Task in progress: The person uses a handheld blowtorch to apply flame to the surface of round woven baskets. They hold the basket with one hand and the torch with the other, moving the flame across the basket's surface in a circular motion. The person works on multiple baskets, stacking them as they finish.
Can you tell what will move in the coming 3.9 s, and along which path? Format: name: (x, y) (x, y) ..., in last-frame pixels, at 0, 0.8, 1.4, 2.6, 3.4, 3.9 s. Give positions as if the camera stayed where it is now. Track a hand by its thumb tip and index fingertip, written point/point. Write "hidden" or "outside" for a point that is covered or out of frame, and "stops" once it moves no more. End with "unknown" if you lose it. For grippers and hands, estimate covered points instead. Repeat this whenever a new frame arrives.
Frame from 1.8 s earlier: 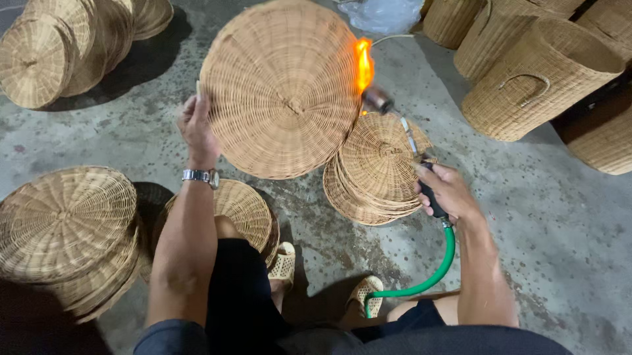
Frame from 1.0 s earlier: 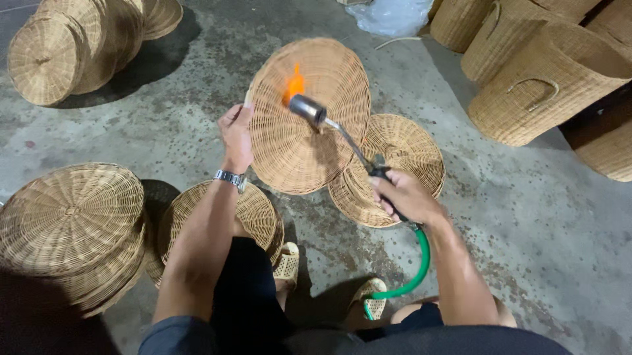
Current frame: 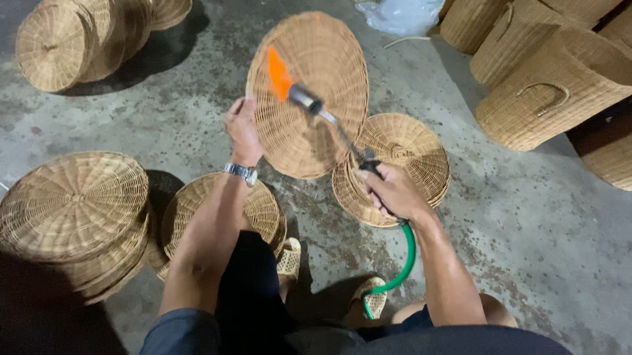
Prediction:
gas blowtorch with green hose: (352, 148) (381, 156) (394, 181) (452, 128) (394, 121) (399, 164)
round woven basket lid: (308, 97) (298, 79) (286, 76) (347, 101) (355, 188) (327, 122)
left hand: (248, 98)/(257, 97) (226, 93)/(236, 95) (207, 90)/(218, 86) (240, 101)/(250, 89) (328, 150)/(324, 143) (267, 102)/(260, 123)
right hand: (359, 174)/(368, 192) (378, 178)/(383, 194) (402, 206)/(403, 221) (416, 160)/(423, 160) (389, 171)/(405, 156) (402, 190)/(402, 206)

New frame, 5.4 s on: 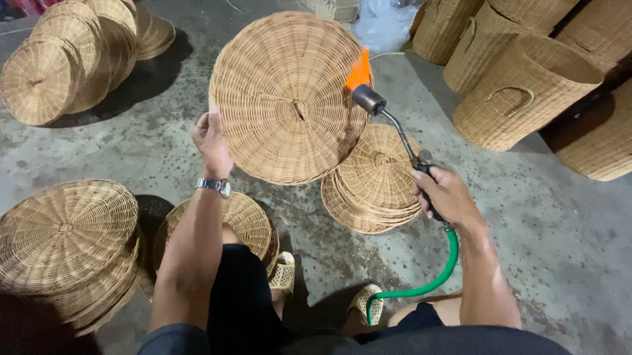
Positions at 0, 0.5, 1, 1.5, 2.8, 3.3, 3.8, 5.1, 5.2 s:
gas blowtorch with green hose: (410, 151) (389, 179) (353, 142) (353, 174) (454, 158) (454, 163) (433, 158) (379, 148) (363, 155)
round woven basket lid: (290, 100) (293, 102) (304, 113) (264, 80) (289, 170) (252, 182) (253, 148) (296, 122) (298, 119)
left hand: (212, 111)/(224, 116) (212, 111)/(224, 113) (234, 114)/(240, 121) (193, 112)/(205, 114) (269, 125)/(279, 124) (243, 143)/(230, 141) (232, 129)/(232, 136) (239, 112)/(243, 106) (237, 110)/(242, 104)
right hand: (413, 171)/(416, 190) (397, 198)/(402, 214) (369, 170)/(375, 186) (367, 188)/(372, 197) (450, 178)/(444, 188) (449, 184)/(444, 193) (428, 182)/(427, 196) (379, 170)/(380, 184) (371, 183)/(374, 196)

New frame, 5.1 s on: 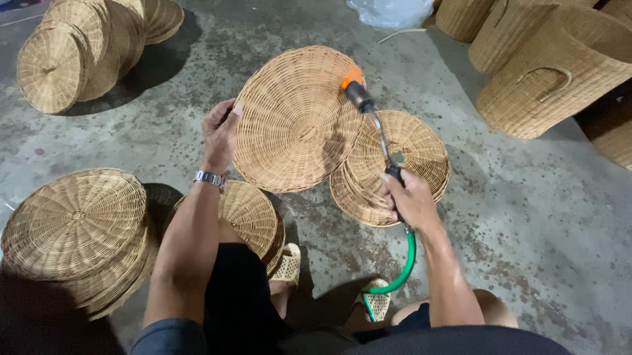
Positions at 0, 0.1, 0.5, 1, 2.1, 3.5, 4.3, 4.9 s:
gas blowtorch with green hose: (385, 151) (368, 157) (367, 160) (378, 151) (368, 165) (423, 128) (392, 113) (393, 151)
round woven basket lid: (298, 119) (300, 116) (302, 107) (302, 104) (289, 87) (306, 92) (347, 185) (315, 152)
left hand: (237, 109)/(242, 102) (235, 107)/(241, 99) (230, 102)/(234, 95) (227, 103)/(230, 95) (211, 101)/(212, 93) (212, 102)/(216, 95) (321, 164)/(313, 121) (287, 122)/(282, 125)
right hand: (383, 175)/(384, 189) (374, 188)/(378, 201) (373, 193)/(377, 206) (379, 181)/(382, 193) (375, 198)/(377, 211) (397, 153)/(402, 155) (380, 166)/(401, 138) (393, 181)/(393, 195)

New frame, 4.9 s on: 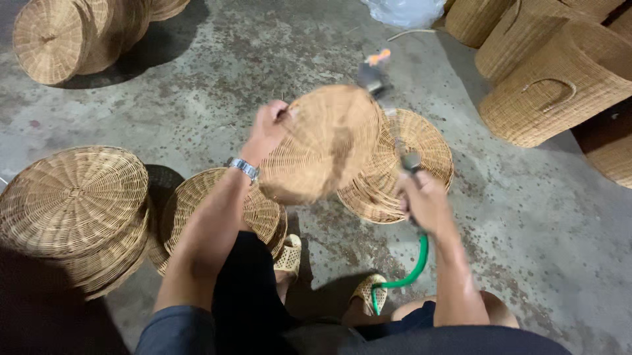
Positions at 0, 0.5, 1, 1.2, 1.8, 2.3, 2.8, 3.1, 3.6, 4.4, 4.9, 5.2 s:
gas blowtorch with green hose: (400, 146) (371, 158) (374, 174) (359, 192) (391, 161) (395, 156) (405, 151) (397, 147) (407, 126) (363, 152) (346, 163) (389, 185)
round woven basket lid: (321, 144) (322, 99) (305, 72) (296, 61) (294, 58) (296, 64) (305, 77) (309, 88) (318, 112) (319, 102) (319, 87) (297, 71)
left hand: (295, 113)/(289, 115) (262, 89)/(265, 94) (232, 83)/(239, 84) (221, 81)/(228, 82) (214, 81)/(222, 81) (213, 80)/(221, 79) (227, 83)/(232, 80) (236, 84)/(242, 84) (261, 93)/(259, 96) (258, 88)/(263, 88) (252, 86)/(256, 85) (231, 81)/(235, 81)
right hand: (398, 176)/(397, 190) (375, 185)/(374, 201) (378, 202)/(377, 218) (365, 220)/(368, 238) (391, 188)/(387, 204) (398, 183)/(393, 198) (411, 174)/(405, 186) (404, 174)/(403, 191) (406, 149)/(403, 167) (373, 182)/(375, 199) (356, 191)/(360, 206) (393, 206)/(395, 223)

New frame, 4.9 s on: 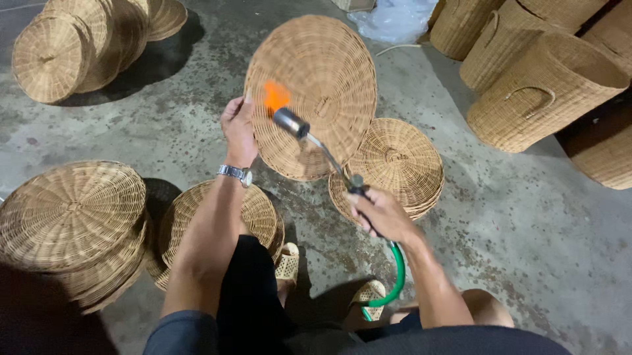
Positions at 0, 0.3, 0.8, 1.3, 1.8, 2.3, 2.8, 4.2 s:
gas blowtorch with green hose: (340, 171) (382, 191) (349, 191) (408, 140) (407, 187) (509, 188) (511, 190) (490, 182)
round woven basket lid: (311, 99) (289, 83) (295, 86) (311, 106) (303, 92) (385, 103) (406, 158) (408, 141)
left hand: (246, 99)/(250, 98) (225, 95)/(229, 95) (226, 96)/(230, 94) (242, 104)/(243, 103) (239, 101)/(241, 100) (379, 123)/(375, 116) (381, 197)/(390, 195) (373, 173)/(375, 171)
right hand: (350, 198)/(355, 213) (387, 211)/(390, 228) (359, 218)/(366, 234) (409, 161)/(407, 180) (414, 210)/(414, 227) (500, 206)/(489, 217) (501, 212)/(488, 224) (478, 203)/(471, 218)

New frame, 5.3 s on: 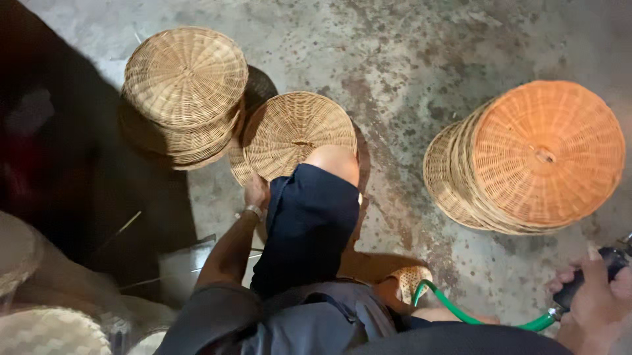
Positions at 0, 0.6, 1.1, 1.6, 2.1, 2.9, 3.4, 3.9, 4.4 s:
gas blowtorch with green hose: (614, 258) (607, 225) (534, 189) (515, 162) (497, 151) (506, 119) (552, 101) (590, 134) (538, 128)
round woven basket lid: (299, 142) (299, 134) (410, 19) (490, 2) (486, 18) (476, 42) (470, 48) (477, 38) (477, 37)
left hand: (273, 178)/(255, 169) (269, 141)/(264, 138) (343, 11)/(342, 18) outside outside/(399, 4) (409, 3)/(395, 23) (405, 9)/(393, 26) outside/(394, 17) (401, 0)/(394, 19)
right hand: (587, 259)/(582, 268) (566, 251)/(566, 261) (511, 224)/(503, 235) (494, 190)/(483, 205) (480, 186)/(472, 202) (485, 156)/(474, 173) (523, 135)/(509, 158) (558, 163)/(541, 181) (513, 164)/(499, 182)

